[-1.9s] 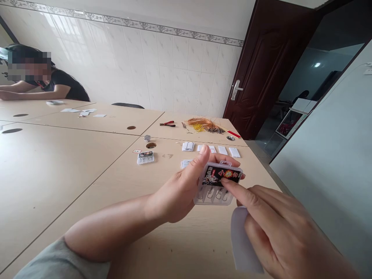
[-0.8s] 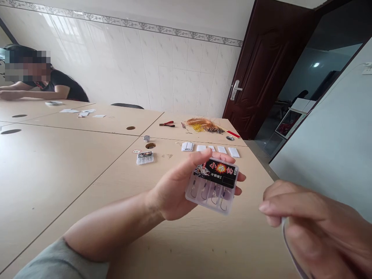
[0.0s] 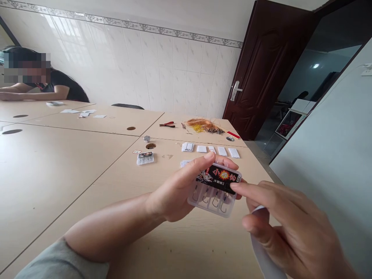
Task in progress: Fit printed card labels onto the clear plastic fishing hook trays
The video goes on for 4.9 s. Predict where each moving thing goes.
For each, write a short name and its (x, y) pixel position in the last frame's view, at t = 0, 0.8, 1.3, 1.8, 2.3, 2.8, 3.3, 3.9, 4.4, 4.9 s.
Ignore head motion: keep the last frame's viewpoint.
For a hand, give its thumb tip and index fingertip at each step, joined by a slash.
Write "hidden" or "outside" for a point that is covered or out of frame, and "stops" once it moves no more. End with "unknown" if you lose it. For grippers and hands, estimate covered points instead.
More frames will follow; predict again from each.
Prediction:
clear hook tray with black label: (214, 188) (176, 189) (144, 156) stops
white label backing sheet: (265, 252) (242, 214) (242, 210) (224, 187) (218, 188) (220, 194) (229, 156) (232, 154) stops
clear unlabeled hook tray: (185, 164) (185, 164) (185, 164) (185, 164) (185, 164) (185, 164) (185, 164) (185, 164) (190, 166) (203, 190)
left hand: (224, 151)/(237, 170) (175, 203)/(175, 170) (145, 159)/(145, 150) (208, 196)/(208, 174) (206, 185)/(206, 193) (205, 200)/(218, 209) (214, 218)/(224, 218) (211, 203)/(217, 204) (192, 168)/(192, 161) (197, 204)/(211, 182)
right hand: (255, 218)/(237, 192) (229, 191)/(225, 193) (230, 187)/(226, 188) (223, 181)/(223, 179) (229, 187)/(231, 192) (221, 187)/(220, 176) (226, 148)/(226, 146) (218, 143)/(219, 141) (218, 191)/(214, 181) (216, 191)/(214, 185)

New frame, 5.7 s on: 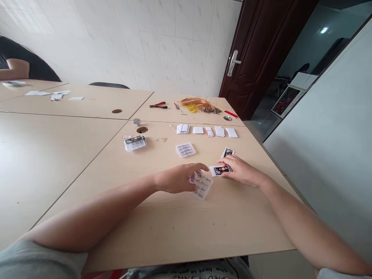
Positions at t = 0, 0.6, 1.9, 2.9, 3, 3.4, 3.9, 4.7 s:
clear unlabeled hook tray: (201, 185) (203, 184) (220, 165) (222, 186) (225, 181) (249, 168) (236, 165) (220, 163)
left hand: (194, 187)/(207, 171) (197, 186)/(209, 171) (217, 161)/(224, 135) (240, 160)/(227, 148) (229, 142)/(227, 144) (225, 160)/(236, 140) (221, 162)/(220, 139) (230, 177)/(238, 165)
right hand: (218, 171)/(216, 164) (218, 170)/(218, 165) (243, 195)/(234, 198) (254, 213)/(246, 242) (258, 201)/(247, 231) (327, 261)/(270, 246) (270, 193)/(266, 197) (248, 187)/(253, 183)

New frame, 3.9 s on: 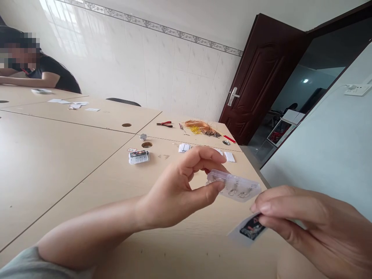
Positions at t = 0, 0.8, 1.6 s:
clear unlabeled hook tray: (234, 186) (223, 183) (220, 181)
printed label on white backing: (249, 229) (240, 217) (241, 218)
left hand: (222, 183)/(223, 165) (230, 193)/(235, 185) (215, 175)/(228, 171)
right hand: (259, 212)/(255, 213) (243, 206)/(246, 203) (243, 209)/(243, 203)

